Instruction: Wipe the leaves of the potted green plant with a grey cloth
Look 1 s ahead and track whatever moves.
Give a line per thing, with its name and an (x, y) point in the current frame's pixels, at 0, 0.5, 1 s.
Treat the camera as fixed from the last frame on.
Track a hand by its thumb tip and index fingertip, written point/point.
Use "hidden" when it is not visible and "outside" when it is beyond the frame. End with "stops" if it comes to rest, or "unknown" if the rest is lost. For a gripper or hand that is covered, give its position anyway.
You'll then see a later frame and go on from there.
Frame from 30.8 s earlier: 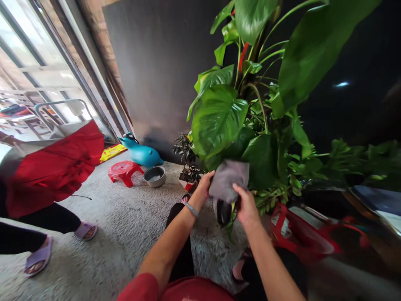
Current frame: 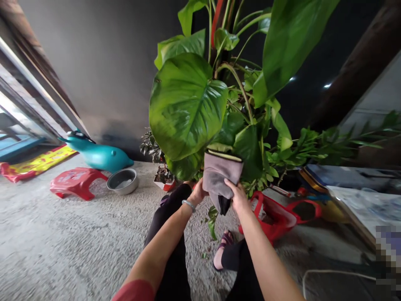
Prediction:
grey cloth: (221, 176) (218, 220) (199, 225)
right hand: (224, 181)/(224, 182) (227, 221)/(227, 217) (207, 208)/(206, 205)

